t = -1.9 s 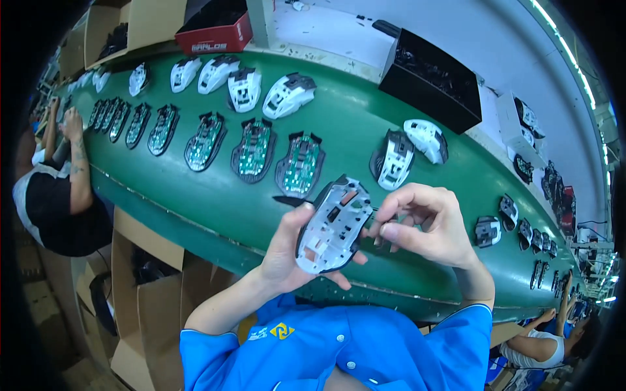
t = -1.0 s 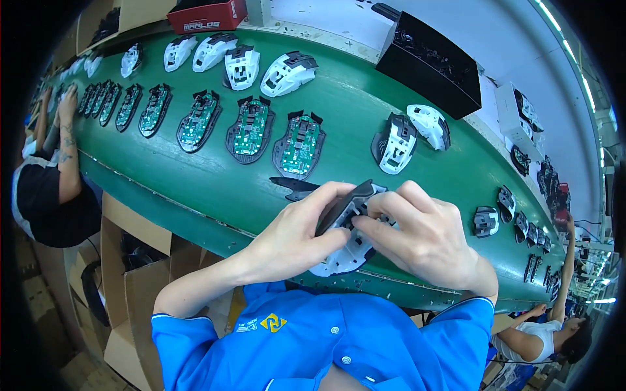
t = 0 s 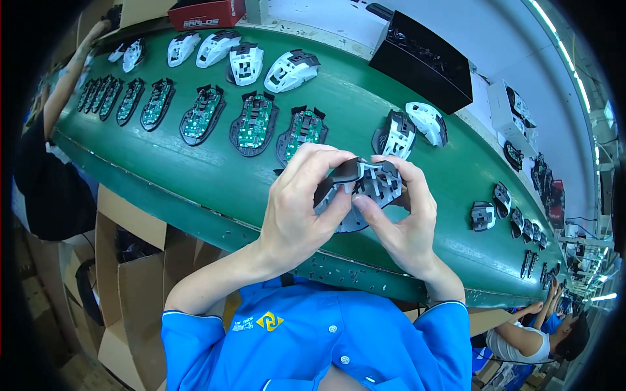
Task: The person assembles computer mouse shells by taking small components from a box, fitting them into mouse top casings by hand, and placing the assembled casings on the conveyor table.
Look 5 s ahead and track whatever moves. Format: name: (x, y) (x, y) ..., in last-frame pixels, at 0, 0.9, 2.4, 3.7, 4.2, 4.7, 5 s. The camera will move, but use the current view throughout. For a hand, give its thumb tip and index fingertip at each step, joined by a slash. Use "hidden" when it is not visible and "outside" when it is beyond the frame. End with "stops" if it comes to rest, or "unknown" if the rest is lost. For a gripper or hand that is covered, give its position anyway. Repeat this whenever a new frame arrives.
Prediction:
white and black mouse top casing: (360, 191) (361, 192) (472, 183) stops
white and black mouse top casing: (426, 123) (426, 123) (394, 64) (295, 176) (289, 184) (298, 208) (300, 191)
curved black side panel: (297, 176) (297, 176) (304, 191) (310, 214) (305, 218) (313, 240) (306, 224)
left hand: (345, 189)/(348, 159) (337, 211)/(338, 160) (421, 69)/(396, 62) (278, 241)/(266, 132) (270, 233)/(266, 138) (276, 249)/(276, 160) (280, 248)/(279, 149)
right hand: (355, 201)/(376, 158) (355, 201)/(384, 142) (330, 211)/(322, 188) (327, 213)/(335, 177) (324, 210)/(343, 145) (307, 253)/(309, 145) (305, 238)/(309, 129)

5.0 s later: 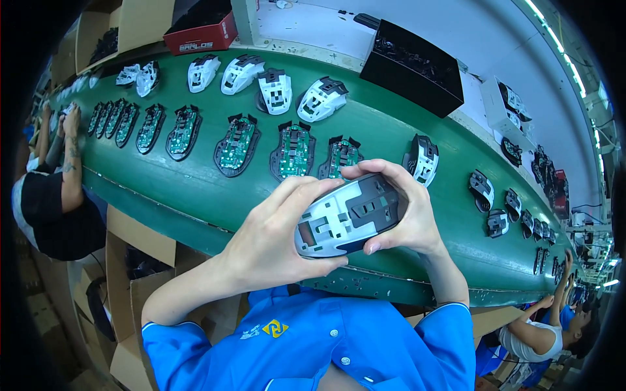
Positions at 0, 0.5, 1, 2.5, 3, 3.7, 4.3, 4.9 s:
white and black mouse top casing: (349, 216) (290, 180) (265, 156) (300, 211) (291, 192) (289, 195) (283, 195) (273, 187)
small black button component: hidden hidden hidden (320, 213) (303, 193) (285, 201) (281, 188) (273, 176)
left hand: (339, 266)/(337, 184) (250, 174)/(304, 179) (229, 152)/(280, 157) (306, 250)/(290, 175) (301, 238)/(281, 164) (292, 239)/(280, 164) (282, 209)/(269, 158) (267, 183)/(265, 157)
right hand: (362, 256)/(359, 165) (455, 75)/(454, 67) (389, 55)/(388, 50) (300, 216)/(317, 201) (290, 198)/(306, 182) (296, 202)/(292, 184) (296, 198)/(283, 176) (281, 199)/(287, 129)

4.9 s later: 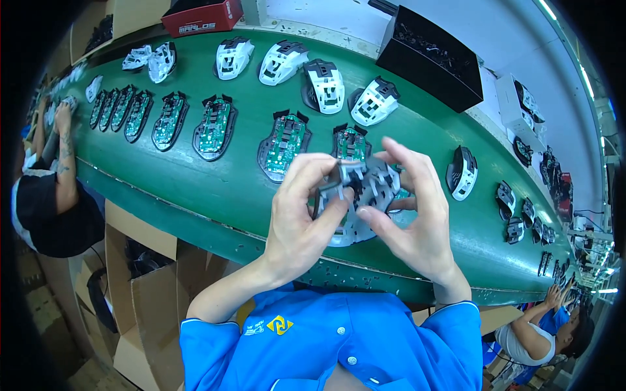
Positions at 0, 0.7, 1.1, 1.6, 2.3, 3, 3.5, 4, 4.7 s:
white and black mouse top casing: (358, 200) (367, 212) (354, 198) (492, 208) (486, 228) stops
small black button component: (356, 188) (365, 201) (352, 192) hidden hidden hidden hidden hidden hidden
white and black mouse top casing: (462, 173) (462, 173) (462, 173) (462, 173) (448, 154) (230, 116) (194, 150) (230, 168) (247, 152)
left hand: (344, 194)/(341, 164) (343, 228)/(343, 173) (335, 211)/(329, 160) (452, 187)/(450, 136) (434, 162)/(449, 137) (199, 134)/(253, 102) (165, 172)/(210, 132) (202, 200)/(252, 155) (220, 163)/(271, 143)
right hand: (363, 213)/(386, 140) (365, 227)/(406, 165) (356, 209)/(386, 159) (496, 220)/(502, 197) (460, 66)/(461, 57) (536, 161)/(536, 152) (403, 355)/(417, 355) (390, 330)/(407, 323) (389, 336)/(412, 329)

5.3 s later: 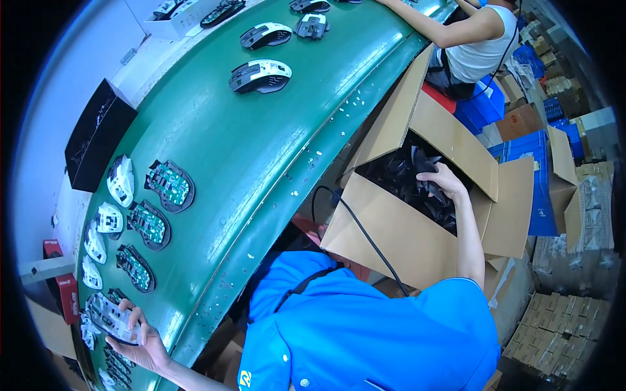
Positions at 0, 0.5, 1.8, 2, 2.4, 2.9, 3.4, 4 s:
white and black mouse top casing: (113, 319) (100, 335) outside outside outside (101, 375) (111, 329) (105, 339)
bunch of black side panels: (427, 173) hidden outside outside hidden hidden hidden hidden
left hand: (110, 338)/(112, 302) (107, 355)/(99, 319) outside outside outside outside/(86, 355) (118, 342)/(117, 306) (107, 344)/(108, 315)
right hand: (418, 178)/(419, 170) (390, 85)/(393, 71) outside (106, 368)/(97, 370) (448, 2)/outside (378, 172)/(381, 151) (371, 184)/(364, 161) (371, 178)/(370, 168)

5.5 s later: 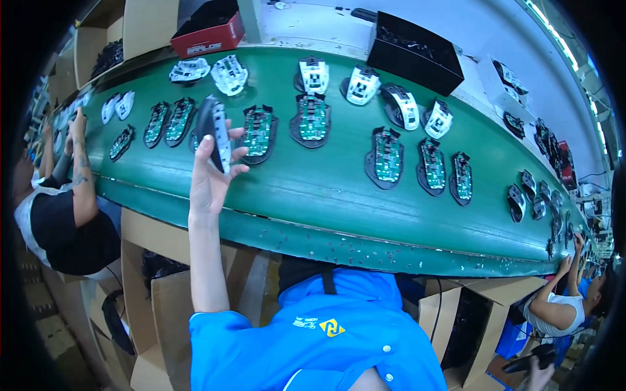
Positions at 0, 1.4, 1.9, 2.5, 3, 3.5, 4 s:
white and black mouse top casing: (214, 134) (202, 134) (296, 113) (285, 98) (329, 120) (330, 178) (337, 180)
bunch of black side panels: (531, 359) (263, 155) stops
small black button component: hidden hidden hidden (422, 32) (385, 115) (334, 176) (341, 167)
left hand: (205, 139)/(227, 125) (209, 153)/(204, 124) (260, 116)/(310, 109) (250, 88)/(301, 99) (293, 102)/(348, 115) (317, 157)/(348, 177) (340, 178)/(346, 146)
right hand: (535, 353)/(540, 349) (339, 104)/(330, 91) (426, 55)/(419, 50) (427, 26)/(421, 30) (381, 105)/(382, 105) (378, 192)/(376, 174) (373, 177)/(355, 164)

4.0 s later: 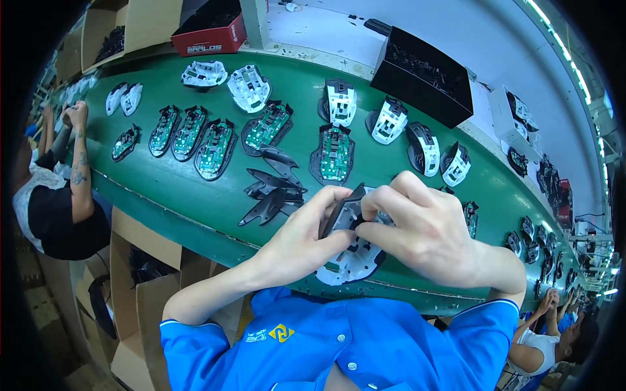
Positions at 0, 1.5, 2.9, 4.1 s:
white and black mouse top casing: (350, 238) (347, 218) (497, 191) (462, 168)
small black button component: (356, 228) (345, 207) hidden hidden
white and black mouse top casing: (455, 163) (455, 163) (470, 166) (289, 191)
left hand: (353, 236)/(360, 200) (328, 234)/(331, 183) (465, 191)/(452, 151) (263, 167)/(289, 182)
right hand: (384, 239)/(370, 228) (348, 228)/(372, 166) (498, 202)/(500, 178) (355, 193)/(334, 175)

